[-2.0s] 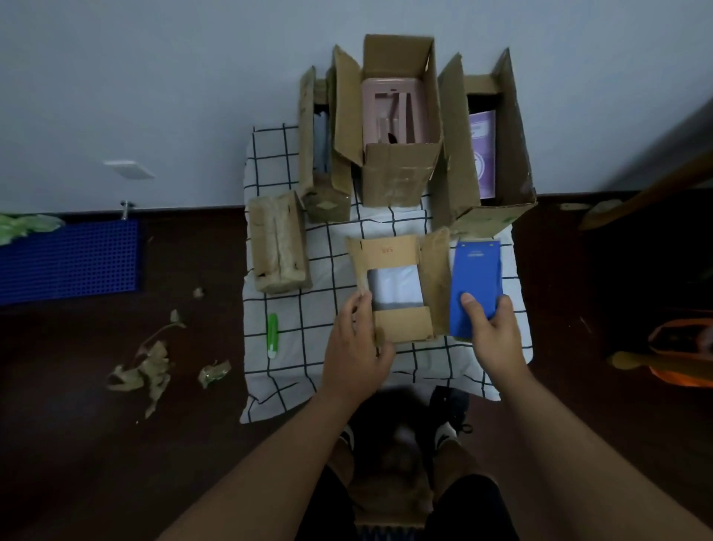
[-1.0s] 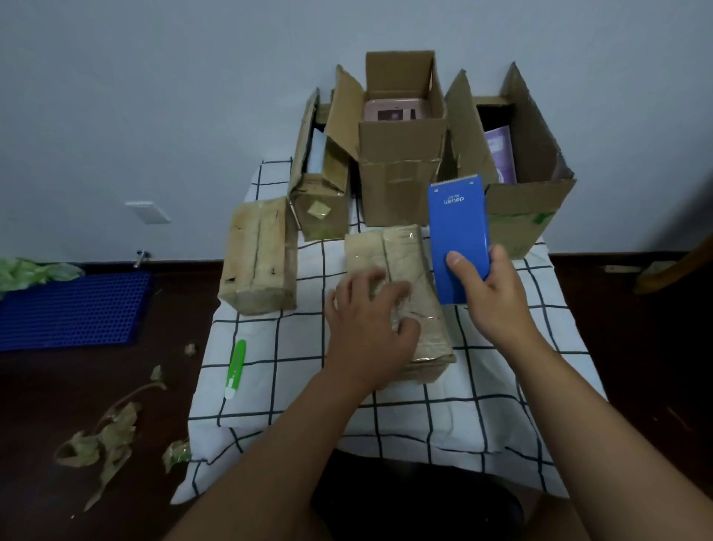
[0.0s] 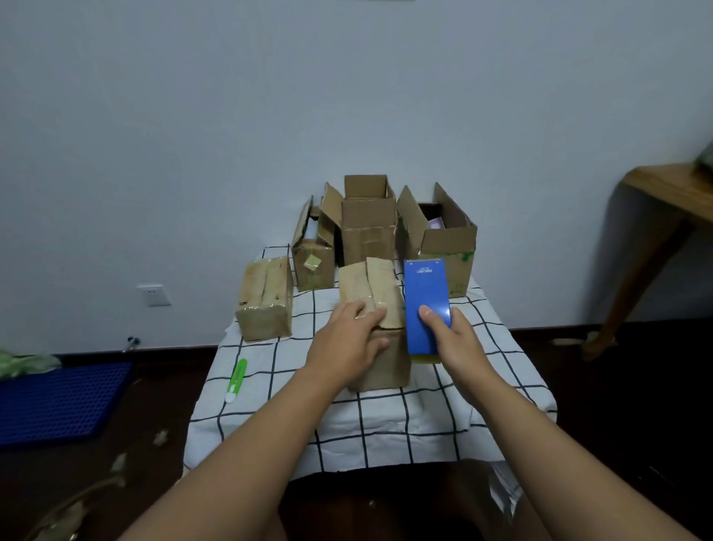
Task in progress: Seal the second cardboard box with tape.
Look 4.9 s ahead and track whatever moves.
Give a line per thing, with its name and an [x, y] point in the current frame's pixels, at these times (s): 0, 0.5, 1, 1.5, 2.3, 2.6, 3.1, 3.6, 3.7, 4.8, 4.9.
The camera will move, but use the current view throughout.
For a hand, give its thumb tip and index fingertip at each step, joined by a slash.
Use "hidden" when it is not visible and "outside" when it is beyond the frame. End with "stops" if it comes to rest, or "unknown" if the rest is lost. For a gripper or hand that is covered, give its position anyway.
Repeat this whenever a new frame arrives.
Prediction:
small brown cardboard box with shipping label: [374, 323] [368, 334] [388, 335] [394, 337] stops
blue tape dispenser with clear tape: [427, 307] [438, 290] [447, 256] [400, 277] [384, 285] [385, 293] [397, 274] [402, 266] [404, 267] [429, 261] [430, 264]
left hand: [387, 335]/[381, 305] [382, 355]/[388, 295] [404, 341]/[396, 289] [389, 349]/[384, 309] [340, 257]/[345, 245] [342, 276]/[354, 272] [338, 260]/[348, 263] [338, 278]/[350, 276] [339, 280]/[349, 278] [306, 290]/[310, 292] [306, 294]/[310, 297]
right hand: [423, 304]/[423, 309] [435, 293]/[440, 301] [439, 265]/[454, 267] [388, 294]/[406, 292] [398, 310]/[402, 301] [402, 316]/[402, 303] [407, 280]/[405, 268] [397, 263]/[400, 252] [397, 275]/[398, 252] [435, 278]/[412, 237] [435, 277]/[411, 238]

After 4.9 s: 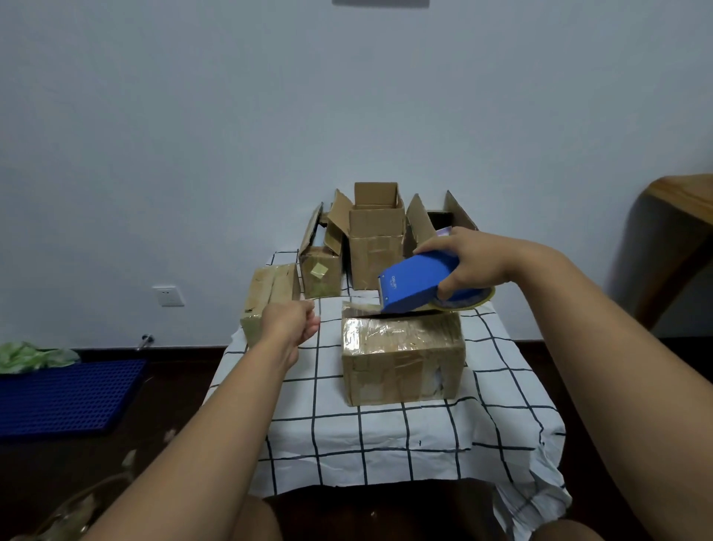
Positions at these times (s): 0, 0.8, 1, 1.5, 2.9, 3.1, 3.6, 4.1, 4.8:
blue tape dispenser with clear tape: [433, 280] [422, 302] [422, 302] [437, 278] [440, 302] [440, 302] [439, 305] [440, 306] [455, 306]
left hand: [309, 306]/[312, 309] [315, 289]/[317, 293] [315, 289]/[319, 291] [321, 263]/[324, 263] [325, 317]/[329, 317] [331, 325]/[335, 327] [341, 335]/[351, 340] [380, 333]/[350, 311] [417, 344]/[396, 299]
right hand: [438, 294]/[415, 252] [416, 306]/[396, 275] [412, 304]/[395, 274] [442, 278]/[419, 257] [430, 304]/[415, 273] [429, 304]/[416, 273] [428, 307]/[414, 274] [428, 308]/[415, 274] [441, 310]/[437, 275]

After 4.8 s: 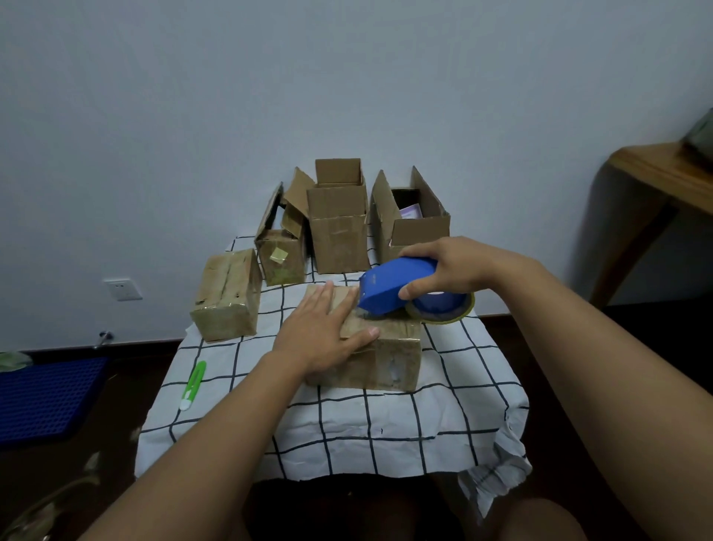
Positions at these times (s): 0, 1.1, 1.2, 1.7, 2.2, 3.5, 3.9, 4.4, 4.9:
blue tape dispenser with clear tape: [414, 288] [464, 295] [470, 302] [480, 320] [489, 331] [480, 337] [469, 331] [446, 348] [483, 328]
left hand: [375, 330]/[354, 283] [421, 346]/[392, 283] [421, 345]/[392, 283] [420, 347]/[411, 293] [418, 343]/[420, 302] [432, 343]/[431, 295] [429, 338]/[435, 299] [428, 342]/[439, 303] [425, 310]/[423, 300]
right hand: [398, 293]/[396, 256] [450, 299]/[447, 260] [457, 302]/[452, 264] [474, 325]/[471, 285] [482, 338]/[481, 295] [461, 342]/[461, 298] [456, 336]/[463, 301] [445, 365]/[456, 327] [465, 336]/[490, 304]

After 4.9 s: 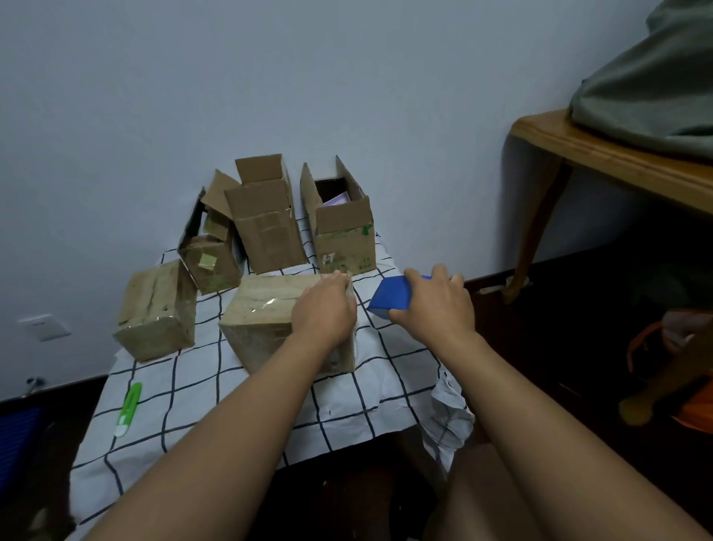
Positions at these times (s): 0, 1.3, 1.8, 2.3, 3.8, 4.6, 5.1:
small brown cardboard box with shipping label: [289, 320] [298, 308] [297, 311] [281, 328] [270, 335] [277, 313] [277, 313]
blue tape dispenser with clear tape: [403, 297] [383, 310] [368, 287] [371, 272] [361, 293] [339, 292] [323, 306]
left hand: [348, 289]/[347, 281] [308, 324]/[302, 293] [275, 342]/[286, 304] [250, 336]/[257, 306] [325, 351]/[315, 300] [255, 290]/[272, 286] [276, 317]/[285, 309]
right hand: [387, 307]/[407, 274] [368, 322]/[395, 283] [356, 300]/[389, 264] [360, 288]/[395, 250] [350, 307]/[385, 267] [334, 315]/[350, 257] [324, 331]/[335, 271]

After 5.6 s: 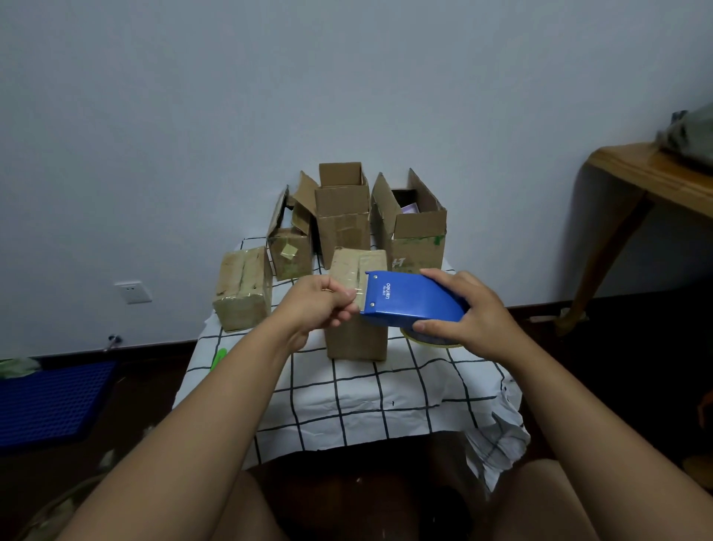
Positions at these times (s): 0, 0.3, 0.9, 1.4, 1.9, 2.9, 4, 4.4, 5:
blue tape dispenser with clear tape: [416, 301] [432, 297] [430, 291] [427, 291] [426, 294] [428, 303] [442, 307] [434, 302] [460, 283]
left hand: [348, 292]/[343, 296] [315, 289]/[315, 295] [324, 299]/[321, 307] [325, 300]/[322, 310] [327, 304]/[322, 317] [362, 331]/[366, 298] [369, 333]/[376, 305] [358, 333]/[378, 297] [370, 336]/[379, 300]
right hand: [418, 324]/[419, 269] [429, 315]/[431, 264] [427, 303]/[421, 256] [422, 300]/[415, 256] [421, 302]/[414, 260] [421, 311]/[417, 271] [429, 315]/[423, 276] [414, 315]/[413, 283] [442, 290]/[449, 256]

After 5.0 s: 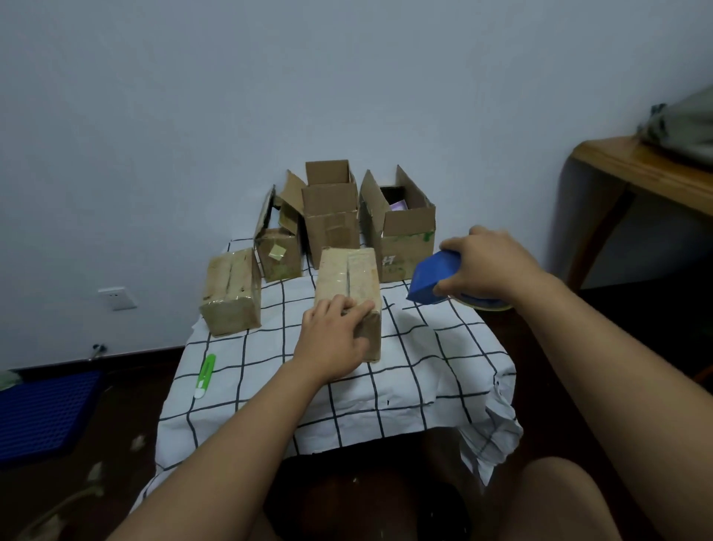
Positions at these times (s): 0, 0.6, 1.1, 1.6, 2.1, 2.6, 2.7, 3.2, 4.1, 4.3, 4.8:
blue tape dispenser with clear tape: [451, 279] [423, 287] [423, 289] [420, 293] [424, 288] [423, 289] [423, 291] [423, 293] [397, 269] [381, 270] [369, 261]
left hand: [362, 335]/[370, 299] [393, 314]/[363, 315] [384, 318]/[364, 316] [385, 321]/[366, 315] [370, 306]/[364, 306] [377, 307]/[364, 309] [378, 309]/[363, 311] [384, 313]/[362, 312] [363, 311]/[360, 305] [362, 308]/[362, 310] [350, 313]/[341, 305]
right hand: [433, 287]/[439, 252] [412, 287]/[438, 255] [416, 289]/[442, 259] [415, 295]/[440, 263] [416, 287]/[443, 259] [417, 287]/[444, 260] [417, 288]/[443, 261] [417, 291]/[444, 263] [391, 270]/[419, 238] [373, 268]/[400, 236] [360, 255]/[388, 231]

